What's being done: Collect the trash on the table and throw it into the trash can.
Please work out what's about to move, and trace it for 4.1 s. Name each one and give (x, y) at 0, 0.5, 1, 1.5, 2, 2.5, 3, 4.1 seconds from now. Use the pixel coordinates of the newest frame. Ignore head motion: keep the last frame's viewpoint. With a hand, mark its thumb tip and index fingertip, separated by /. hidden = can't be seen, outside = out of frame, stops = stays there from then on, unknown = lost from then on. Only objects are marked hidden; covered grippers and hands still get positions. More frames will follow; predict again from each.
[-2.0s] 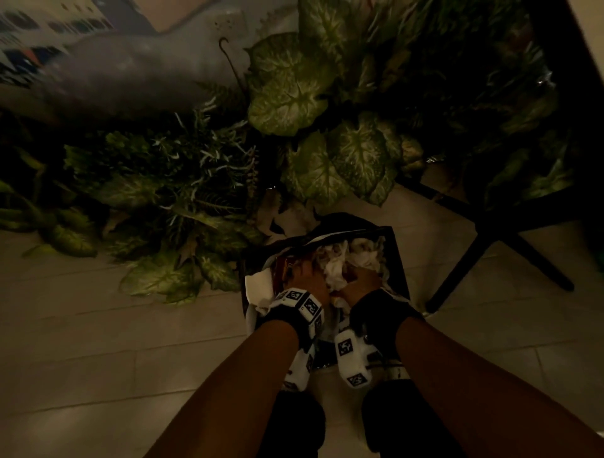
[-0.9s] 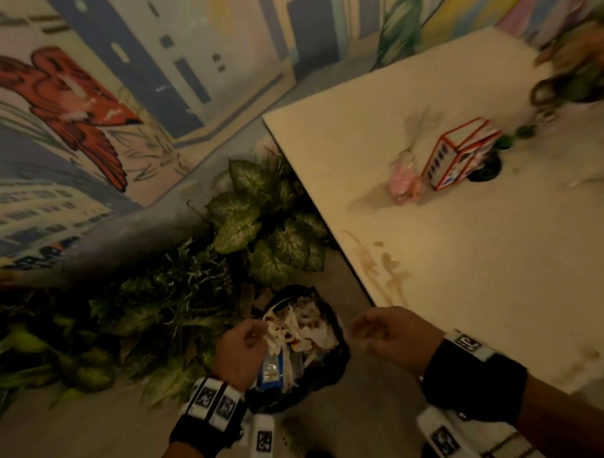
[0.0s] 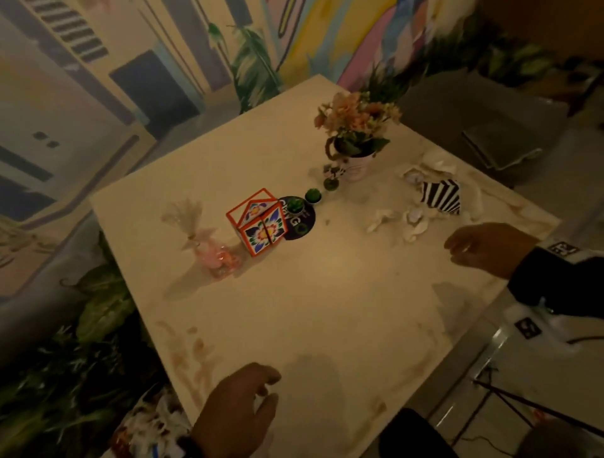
small black-and-white striped paper piece: (481, 243) (481, 243) (481, 233) (477, 224) (443, 161) (271, 273) (81, 441) (165, 421)
twisted white tissue strip: (389, 220) (389, 220) (421, 225) (408, 236) (330, 280) (195, 399) hidden hidden
small white paper ball: (413, 217) (413, 217) (409, 229) (405, 242) (350, 257) (347, 260) stops
thin crumpled white tissue: (471, 203) (471, 203) (471, 203) (469, 216) (440, 194) (306, 285) (156, 428) (177, 403)
left hand: (279, 402)/(287, 392) (404, 255)/(376, 219) (429, 226)/(416, 206) (405, 237)/(409, 237) (331, 293)/(332, 280) (176, 414)/(189, 395) outside (161, 449)/(144, 448)
right hand: (450, 265)/(447, 255) (486, 233)/(480, 193) (485, 247)/(465, 213) (486, 234)/(490, 222) (455, 182)/(461, 162) (291, 283)/(287, 271) (114, 435)/(112, 415) (165, 425)/(175, 405)

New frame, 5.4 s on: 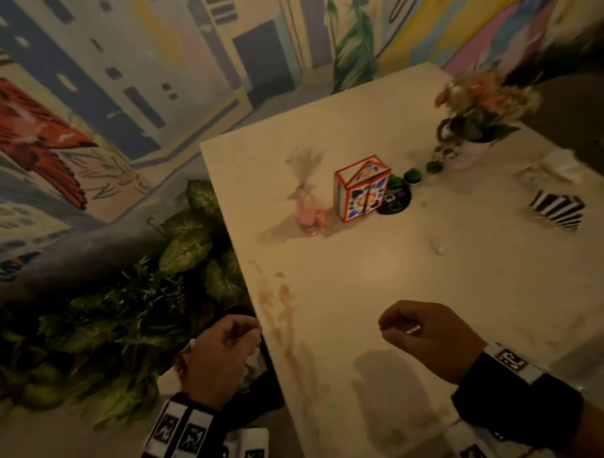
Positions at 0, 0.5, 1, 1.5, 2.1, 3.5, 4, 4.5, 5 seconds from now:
large black-and-white striped paper piece: (559, 209) (559, 209) (559, 209) (560, 208) (542, 213) (583, 193) (566, 199) (593, 203) outside
crumpled white paper wad: (563, 164) (563, 164) (563, 164) (563, 164) (563, 164) (563, 164) (558, 162) (596, 164) outside
beige paper scrap: (533, 167) (533, 167) (533, 167) (533, 167) (533, 167) (533, 167) (537, 175) (527, 169) (549, 200)
left hand: (256, 331)/(259, 327) (305, 297)/(310, 294) (411, 266)/(407, 255) (452, 250)/(443, 238) (439, 212)/(434, 205) (525, 160)/(531, 162) (547, 174)/(531, 165) (517, 169)/(522, 167) (552, 203)/(541, 195)
right hand: (382, 334)/(381, 330) (470, 291)/(468, 287) (532, 232)/(530, 228) (585, 214)/(574, 188) (552, 219)/(548, 192) (583, 184)/(584, 172) (578, 187)/(554, 167) (591, 198)/(597, 181) (603, 199)/outside

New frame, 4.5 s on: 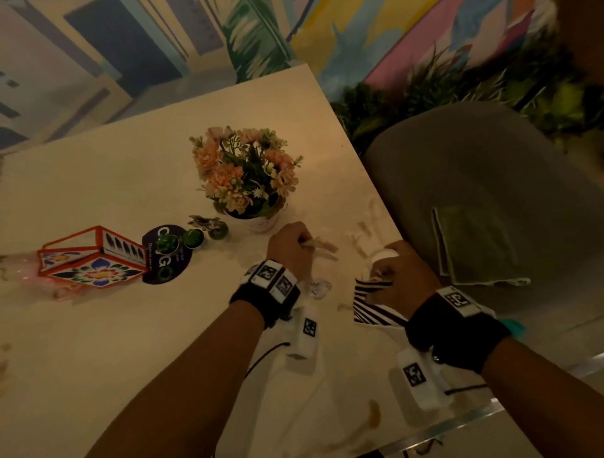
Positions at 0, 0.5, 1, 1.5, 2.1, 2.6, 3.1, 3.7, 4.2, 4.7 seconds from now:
large black-and-white striped paper piece: (376, 304) (376, 308) (391, 243) (386, 247) (264, 306) (67, 404) outside outside outside (58, 388)
crumpled white paper wad: (382, 259) (381, 261) (395, 197) (379, 202) (240, 257) (28, 355) outside outside outside (54, 366)
beige paper scrap: (322, 246) (337, 288) (319, 288) (228, 287) (72, 345) outside outside hidden hidden hidden
left hand: (307, 246)/(308, 246) (331, 296)/(330, 280) (306, 291)/(310, 275) (248, 308)/(250, 305) (111, 363)/(98, 361) outside outside outside outside (44, 403)/(35, 387)
right hand: (365, 301)/(372, 284) (367, 310)/(373, 293) (374, 229)/(383, 208) (373, 228)/(385, 193) (247, 287)/(242, 279) (45, 397)/(31, 379) outside outside outside (44, 384)/(63, 365)

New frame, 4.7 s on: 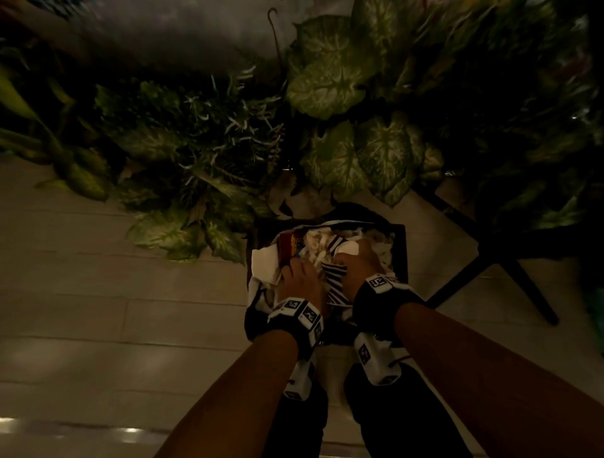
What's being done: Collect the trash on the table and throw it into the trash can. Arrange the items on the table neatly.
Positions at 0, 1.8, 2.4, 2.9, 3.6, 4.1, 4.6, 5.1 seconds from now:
large black-and-white striped paper piece: (335, 278) (363, 283) (363, 283) (363, 283) (363, 283) hidden hidden hidden

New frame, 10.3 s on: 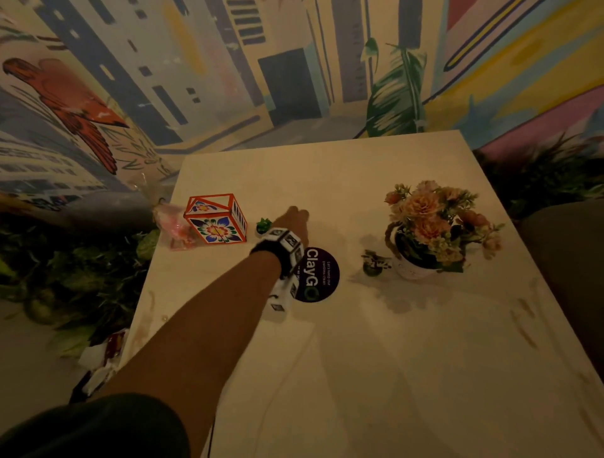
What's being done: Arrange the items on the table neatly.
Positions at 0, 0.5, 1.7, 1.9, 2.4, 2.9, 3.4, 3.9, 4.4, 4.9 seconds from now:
miniature potted flowering plant: (374, 263) (374, 263) hidden hidden (317, 216) stops
pot of peach flowers: (435, 229) (435, 229) (435, 229) (435, 229) (435, 229) (435, 229) (435, 232) (427, 224) (372, 191) (369, 188)

